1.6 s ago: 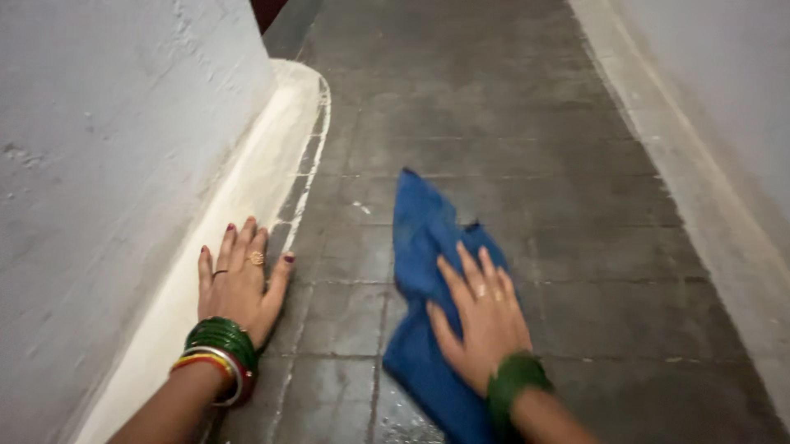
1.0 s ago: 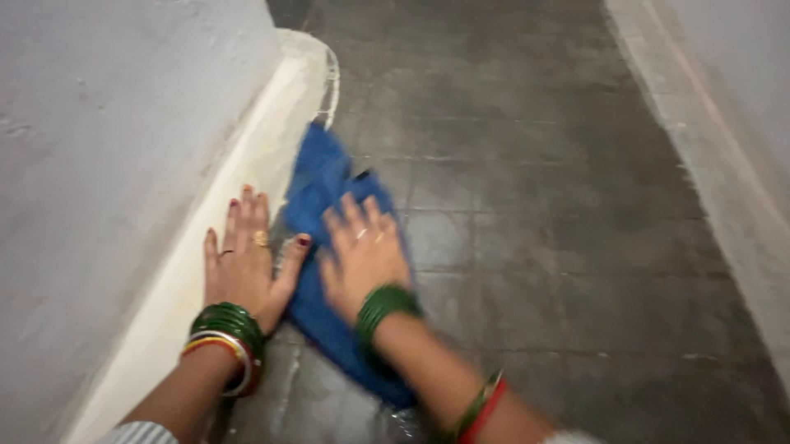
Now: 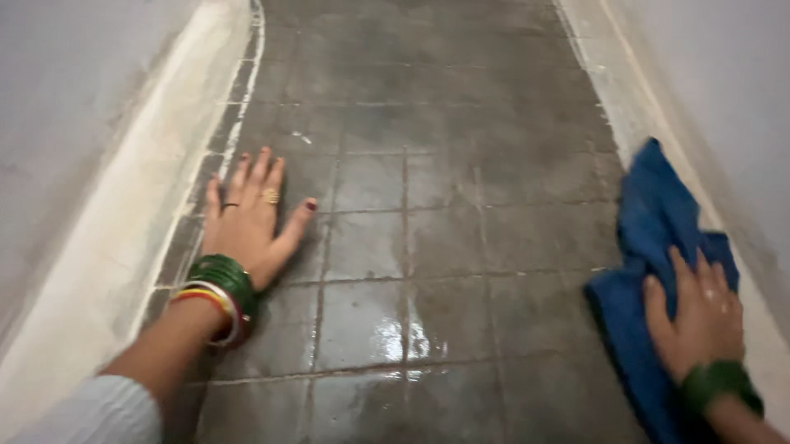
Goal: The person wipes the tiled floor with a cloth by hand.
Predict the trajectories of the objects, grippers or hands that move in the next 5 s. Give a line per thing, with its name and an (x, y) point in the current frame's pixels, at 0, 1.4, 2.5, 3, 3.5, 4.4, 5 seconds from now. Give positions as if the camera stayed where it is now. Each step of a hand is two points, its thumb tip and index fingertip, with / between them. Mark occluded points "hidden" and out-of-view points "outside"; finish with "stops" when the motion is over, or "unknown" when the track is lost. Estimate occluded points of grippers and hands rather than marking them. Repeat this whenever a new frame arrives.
blue cleaning cloth: (660, 281) (532, 269) (468, 289) (571, 141) (335, 183) (586, 206) (355, 178)
left hand: (310, 208)/(276, 157) (310, 202)/(274, 157) (323, 207)/(283, 160) (327, 213)/(277, 162) (325, 221)/(273, 168) (320, 214)/(283, 173) (328, 217)/(281, 171)
right hand: (649, 283)/(678, 249) (553, 289)/(548, 241) (496, 326)/(484, 271) (557, 130)/(584, 106) (339, 182)/(332, 142) (569, 186)/(580, 152) (351, 186)/(337, 150)

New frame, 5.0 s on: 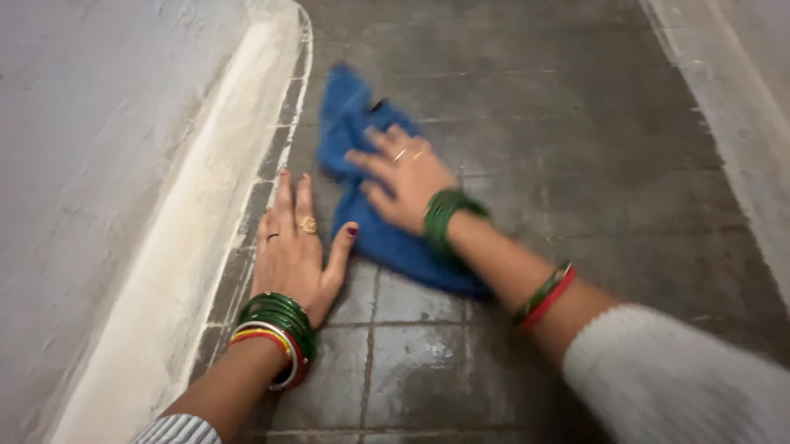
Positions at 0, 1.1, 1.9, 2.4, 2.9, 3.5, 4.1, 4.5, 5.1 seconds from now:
blue cleaning cloth: (377, 183) (285, 269) (645, 206) (614, 184) (594, 181) (600, 189) (591, 190) (576, 163) (697, 190)
left hand: (349, 227)/(301, 180) (203, 217)/(188, 185) (437, 160)/(405, 116) (447, 177)/(428, 122) (440, 186)/(430, 139) (438, 194)/(429, 148) (423, 188)/(416, 141) (427, 230)/(395, 184) (432, 232)/(398, 183)
right hand: (372, 190)/(357, 154) (276, 274)/(253, 232) (639, 198)/(642, 158) (614, 200)/(615, 160) (590, 189)/(591, 153) (592, 197)/(593, 160) (583, 186)/(591, 147) (568, 154)/(580, 117) (682, 181)/(698, 141)

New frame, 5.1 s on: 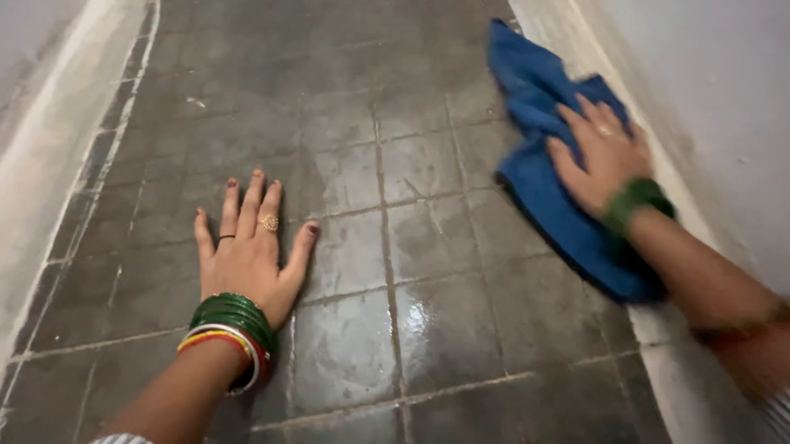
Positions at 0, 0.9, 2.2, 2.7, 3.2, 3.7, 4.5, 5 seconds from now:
blue cleaning cloth: (570, 154) (476, 218) (597, 166) (294, 182) (359, 349) (470, 156) (346, 167) (510, 187)
left hand: (313, 228)/(275, 180) (306, 220)/(278, 179) (29, 300)/outside (68, 319)/(28, 264) (20, 326)/(9, 270) (43, 325)/(30, 274) (43, 328)/(29, 274) (41, 323)/(21, 268)
right hand: (555, 147)/(568, 106) (476, 209)/(473, 169) (600, 152)/(602, 112) (288, 170)/(260, 132) (396, 343)/(338, 339) (453, 120)/(450, 87) (345, 149)/(310, 124) (494, 169)/(484, 131)

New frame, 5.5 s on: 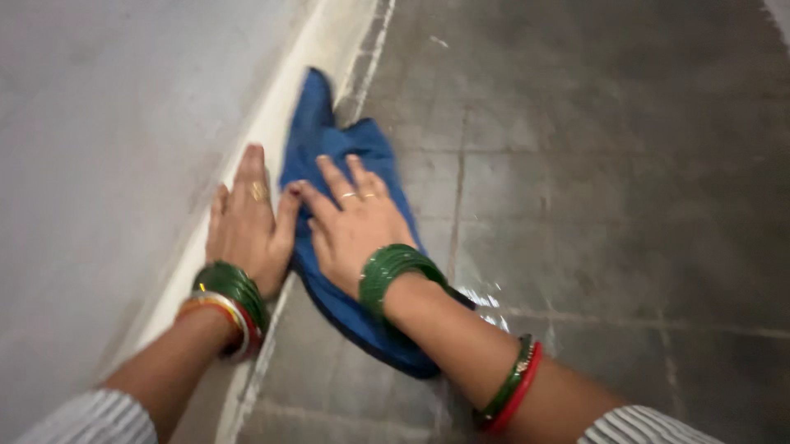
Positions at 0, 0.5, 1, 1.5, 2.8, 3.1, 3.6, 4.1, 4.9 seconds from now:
blue cleaning cloth: (346, 222) (614, 222) (616, 238) (385, 156) (373, 193) (603, 157) (679, 206) (342, 220) outside
left hand: (299, 191)/(259, 149) (323, 198)/(287, 156) (335, 208)/(293, 167) (309, 208)/(283, 167) (329, 207)/(299, 169) (322, 205)/(295, 169) (328, 194)/(298, 162) (327, 194)/(280, 140) (353, 198)/(318, 152)
right hand: (315, 227)/(304, 182) (609, 222)/(603, 181) (593, 225)/(601, 184) (385, 149)/(367, 119) (377, 185)/(354, 151) (608, 140)/(610, 109) (667, 177)/(690, 135) (335, 224)/(308, 190) outside

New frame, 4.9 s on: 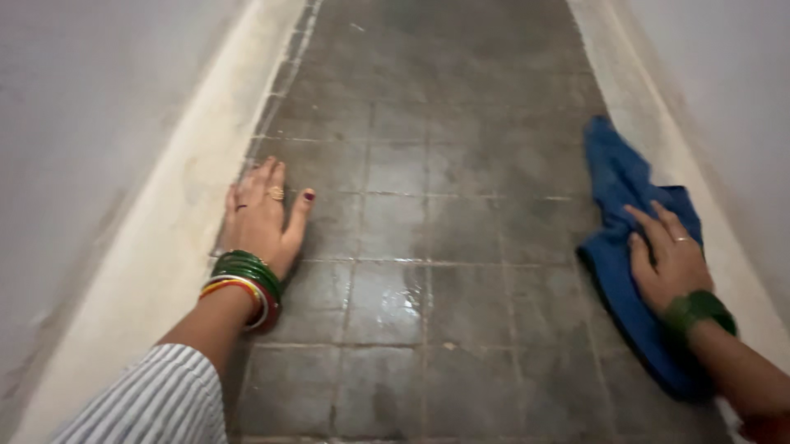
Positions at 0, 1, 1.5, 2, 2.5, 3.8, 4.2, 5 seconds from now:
blue cleaning cloth: (639, 247) (456, 135) (637, 208) (345, 242) (511, 151) hidden (396, 159) (522, 242)
left hand: (307, 199)/(277, 164) (308, 220)/(278, 182) (307, 214)/(273, 180) (310, 215)/(270, 176) (312, 217)/(278, 181) (319, 214)/(283, 184) (318, 216)/(289, 186) (276, 225)/(261, 192)
right hand: (636, 239)/(631, 208) (460, 128)/(453, 105) (630, 198)/(635, 176) (342, 246)/(331, 210) (514, 139)/(511, 116) unknown

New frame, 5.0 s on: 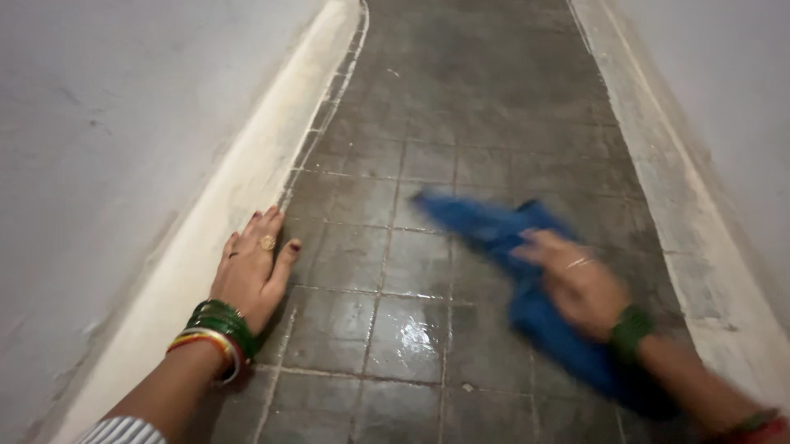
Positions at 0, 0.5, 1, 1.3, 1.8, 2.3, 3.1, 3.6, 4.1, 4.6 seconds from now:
blue cleaning cloth: (537, 271) (704, 316) (370, 291) (386, 242) (545, 281) (370, 281) (398, 208) (463, 306) (597, 253) (328, 256)
left hand: (291, 246)/(277, 212) (314, 247)/(289, 210) (319, 250)/(294, 216) (314, 252)/(293, 219) (314, 251)/(291, 219) (315, 256)/(293, 225) (325, 269)/(298, 234) (319, 256)/(288, 225) (316, 251)/(293, 226) (311, 257)/(276, 219)
right hand: (552, 282)/(525, 252) (699, 323)/(698, 288) (376, 313)/(360, 274) (388, 235)/(375, 207) (543, 295)/(542, 258) (386, 293)/(370, 260) (392, 197)/(386, 172) (498, 336)/(469, 308) (583, 214)/(594, 194) (322, 258)/(308, 224)

